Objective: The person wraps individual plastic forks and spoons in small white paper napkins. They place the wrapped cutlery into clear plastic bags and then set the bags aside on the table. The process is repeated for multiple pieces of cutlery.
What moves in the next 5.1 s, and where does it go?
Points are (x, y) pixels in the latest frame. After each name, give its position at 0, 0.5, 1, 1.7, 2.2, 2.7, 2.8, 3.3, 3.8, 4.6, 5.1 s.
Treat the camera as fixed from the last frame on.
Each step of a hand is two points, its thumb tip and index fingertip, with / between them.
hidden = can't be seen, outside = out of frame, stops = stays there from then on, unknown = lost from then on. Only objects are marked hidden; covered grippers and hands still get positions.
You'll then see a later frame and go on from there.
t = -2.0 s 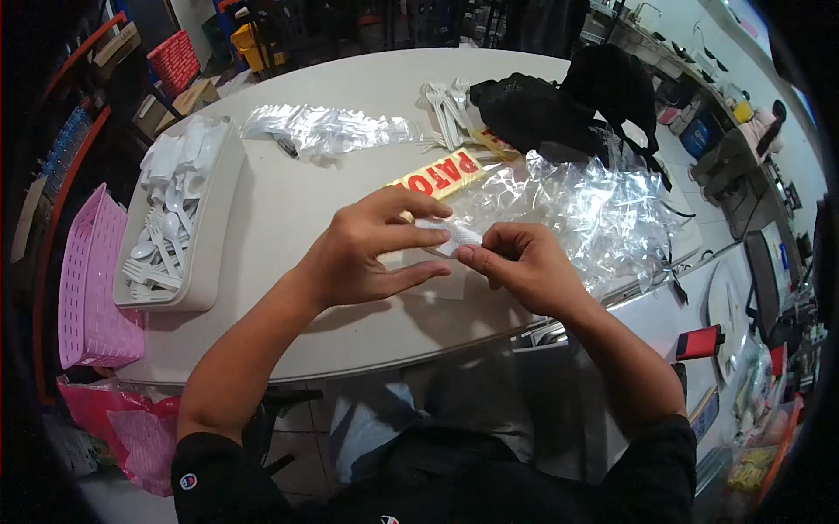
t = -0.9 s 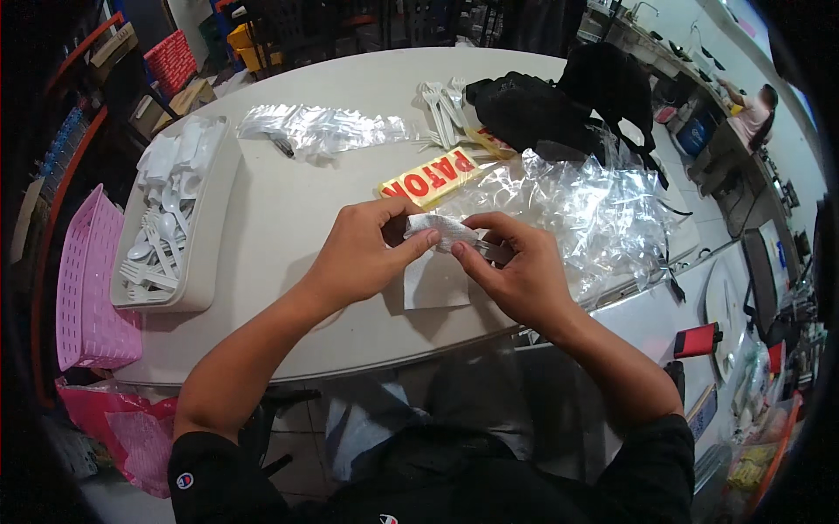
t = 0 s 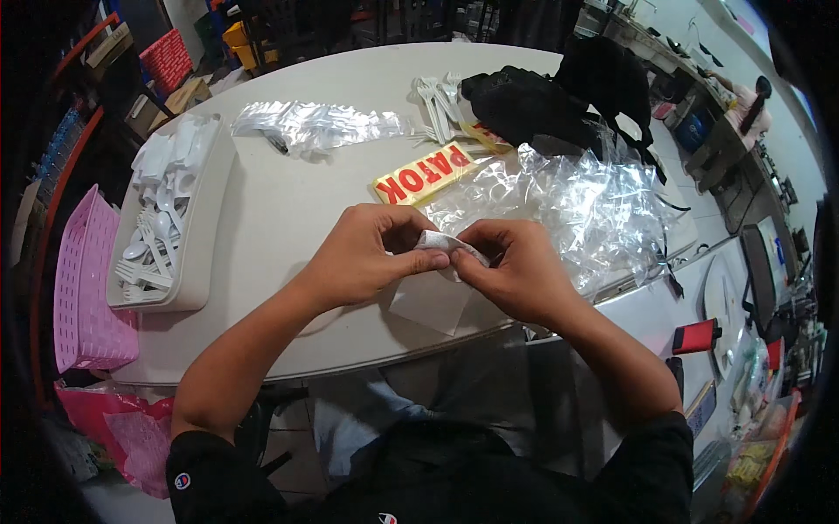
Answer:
white paper napkin: (437, 279) (439, 279) (443, 271) (434, 260) (435, 259) (429, 271) (429, 277) (430, 274) (432, 268) (466, 257) (461, 260)
white plastic spoon and fork pair: (490, 277) (493, 296) (493, 285) (488, 278) hidden hidden hidden hidden hidden hidden hidden
left hand: (436, 264)/(435, 245) (436, 266)/(437, 242) (427, 260)/(435, 206) (431, 241)/(428, 212) (428, 240)/(416, 234) (424, 253)/(441, 211) (422, 265)/(453, 222) (411, 264)/(449, 228) (420, 264)/(443, 192) (431, 265)/(439, 245) (453, 249)/(431, 229)
right hand: (457, 258)/(459, 253) (456, 256)/(453, 254) (459, 243)/(457, 235) (457, 239)/(452, 224) (456, 242)/(450, 230) (450, 254)/(444, 244) (448, 256)/(442, 247) (446, 255)/(439, 262) (452, 250)/(445, 250) (449, 268)/(443, 274) (446, 284)/(437, 289)

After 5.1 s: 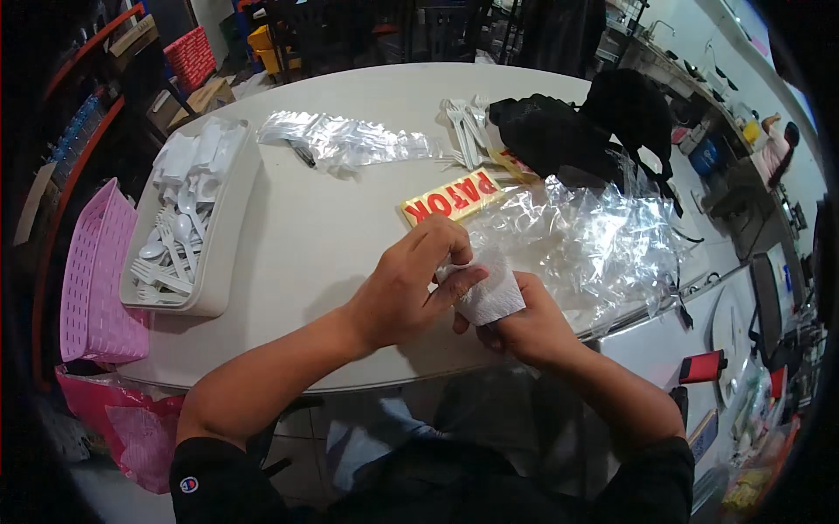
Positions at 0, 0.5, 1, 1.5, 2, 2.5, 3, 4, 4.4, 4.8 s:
white paper napkin: (488, 287) (481, 264) (471, 257) (459, 267) (454, 269) (444, 281) (434, 295) (448, 275) (446, 280) (440, 284)
left hand: (481, 276)/(461, 256) (470, 254)/(451, 242) (452, 243)/(436, 233) (472, 272)/(471, 233) (465, 263)/(449, 251) (457, 270)/(446, 263) (458, 271)/(462, 263) (453, 284)/(454, 271) (444, 291)/(448, 275) (450, 299)/(456, 276)
right hand: (470, 310)/(461, 314) (485, 285)/(459, 298) (466, 285)/(463, 250) (481, 299)/(489, 219) (490, 307)/(487, 267) (483, 301)/(490, 302) (481, 306)/(474, 273) (480, 296)/(485, 285) stops

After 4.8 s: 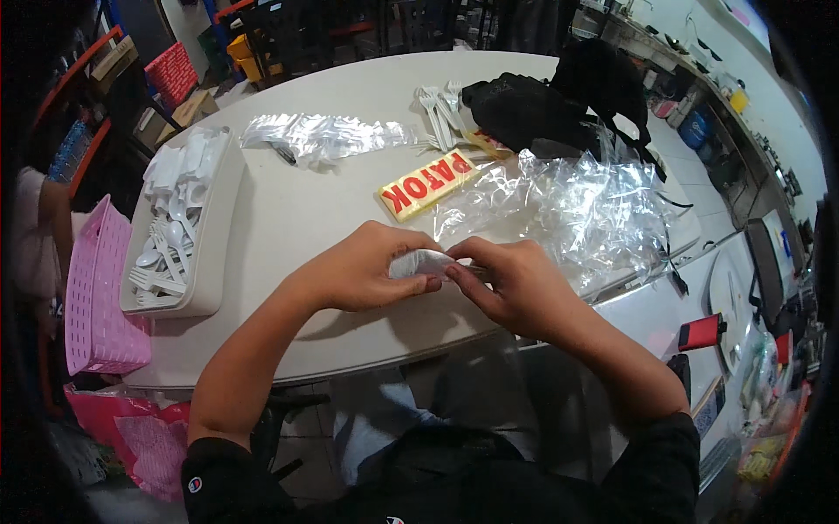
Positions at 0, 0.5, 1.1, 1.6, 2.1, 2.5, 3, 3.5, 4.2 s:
white paper napkin: (421, 265) (429, 237) (421, 273) (426, 268) (457, 264) stops
narrow clear plastic bag: hidden hidden hidden hidden hidden (440, 224) (455, 202) (442, 197) (349, 140)
left hand: (431, 278)/(437, 256) (431, 248)/(423, 234) (429, 287)/(430, 275) (434, 280)/(426, 275) (372, 220)/(381, 208) (394, 254)/(401, 230) (391, 219)/(383, 201) (385, 186)/(389, 184) (289, 129)/(290, 120)
right hand: (458, 275)/(465, 262) (467, 258)/(474, 249) (441, 292)/(447, 283) (435, 288)/(441, 302) (471, 281)/(464, 295) stops

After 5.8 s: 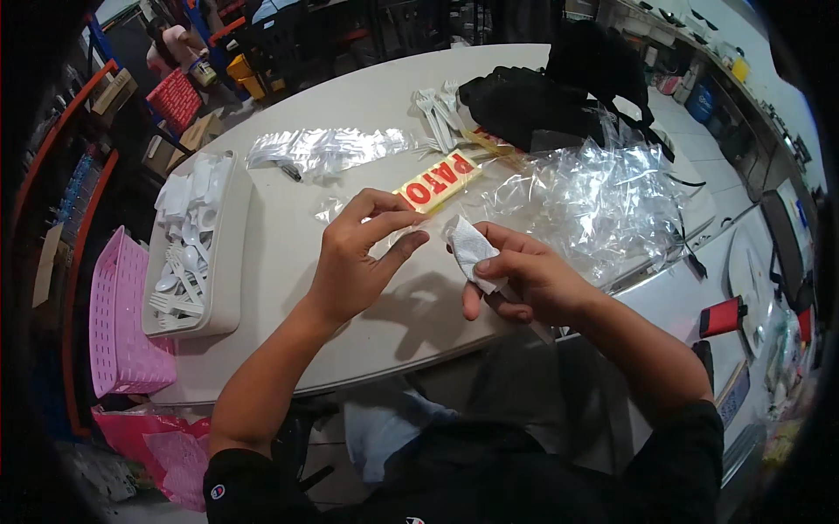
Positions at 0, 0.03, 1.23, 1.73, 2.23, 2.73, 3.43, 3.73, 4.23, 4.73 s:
white paper napkin: (473, 252) (473, 250) (468, 259) (467, 259) (468, 259) (464, 260) (468, 257) (466, 261) stops
left hand: (419, 239)/(421, 216) (419, 239)/(420, 217) (428, 258)/(427, 247) (424, 244)/(419, 247) (439, 258)/(430, 230) (444, 270)/(441, 230) (432, 261)/(429, 220) (430, 260)/(431, 222) (428, 256)/(439, 227) (435, 265)/(438, 240)
right hand: (482, 267)/(452, 240) (483, 267)/(453, 240) (478, 274)/(453, 256) stops

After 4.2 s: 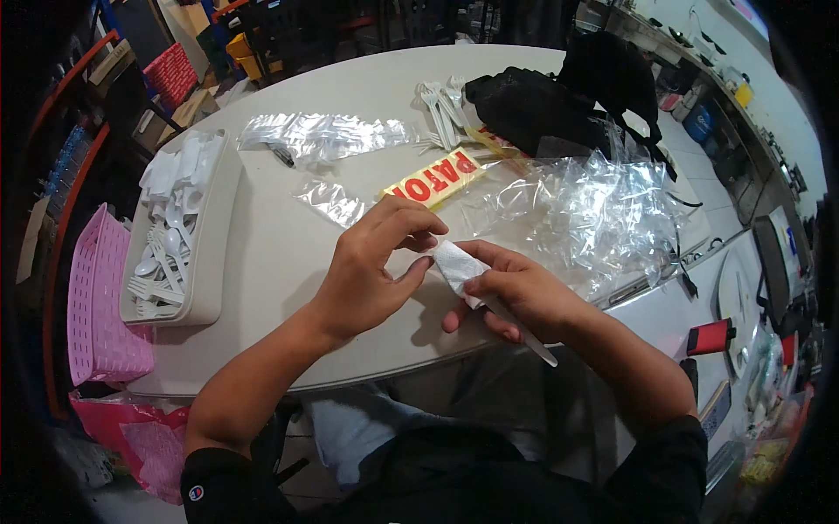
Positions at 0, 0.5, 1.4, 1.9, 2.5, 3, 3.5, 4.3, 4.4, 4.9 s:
white paper napkin: (459, 269) (462, 267) (461, 261) (469, 252) (466, 255) (449, 253) (402, 199) (402, 203) (404, 205) (400, 210)
white plastic spoon and fork pair: (494, 305) (494, 307) (493, 308) (490, 301) (482, 301) (472, 291) (435, 241) (431, 233) (432, 231) (433, 239)
narrow clear plastic bag: (357, 216) (360, 217) (364, 225) (381, 218) (421, 211) (413, 217) (396, 195) (409, 210) (413, 214) (415, 225)
left hand: (426, 258)/(442, 228) (433, 267)/(438, 242) (430, 276)/(450, 262) (429, 247)/(422, 246) (451, 254)/(444, 230) (453, 273)/(453, 249) (411, 216)/(411, 200) (432, 237)/(431, 214) (455, 265)/(451, 241) (408, 208)/(412, 189)
right hand: (475, 285)/(447, 257) (473, 283)/(452, 262) (470, 281)/(454, 262) (477, 269)/(466, 252) (471, 273)/(464, 251) (456, 279)/(460, 238) (460, 276)/(444, 282) (468, 276)/(467, 262) (474, 271)/(472, 256) (476, 277)/(472, 272)

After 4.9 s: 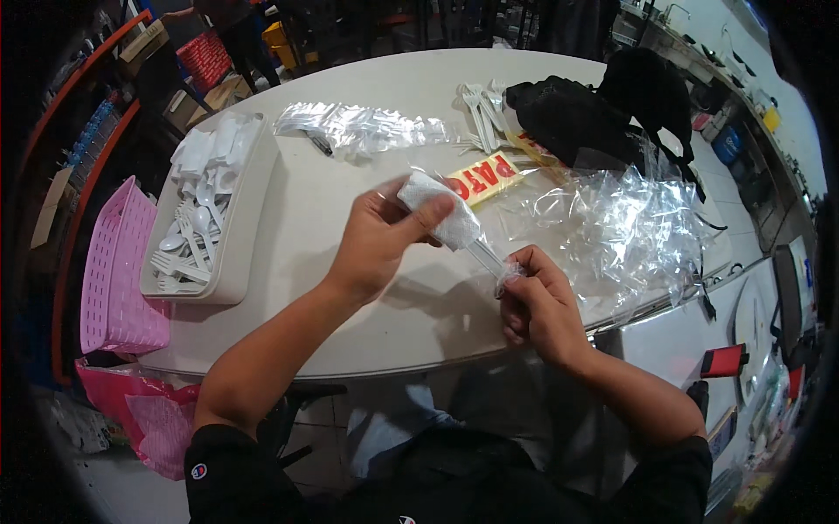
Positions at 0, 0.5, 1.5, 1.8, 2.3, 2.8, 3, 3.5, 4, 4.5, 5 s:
white paper napkin: (439, 210) (426, 192) (457, 176) (350, 132) (87, 222) hidden hidden hidden hidden hidden hidden
white plastic spoon and fork pair: (469, 241) (456, 220) (478, 216) (373, 181) (89, 245) hidden hidden hidden hidden hidden hidden
narrow clear plastic bag: (454, 225) (454, 219) (484, 230) (386, 205) (89, 245) hidden hidden hidden hidden hidden hidden
white plastic spoon and fork pair: hidden hidden hidden hidden (221, 214) (227, 207) (222, 201) (182, 176) (474, 224) (440, 243) (455, 231)
left hand: (450, 207)/(452, 189) (436, 191)/(444, 185) (485, 262)/(487, 252) (403, 211)/(419, 208) (99, 255)/(99, 267) (202, 214)/(182, 195) (211, 223)/(191, 198) (149, 160)/(134, 138) (483, 203)/(467, 155) (477, 169)/(500, 182) (495, 159)/(515, 205)
right hand: (508, 281)/(504, 276) (517, 256)/(504, 262) (499, 267)/(482, 259) (477, 296)/(463, 289) (478, 304)/(464, 302) (478, 305)/(464, 303) (475, 306)/(461, 304) (472, 302)/(459, 288) (498, 276)/(470, 266) (487, 268)/(476, 245) (505, 253)/(477, 258)

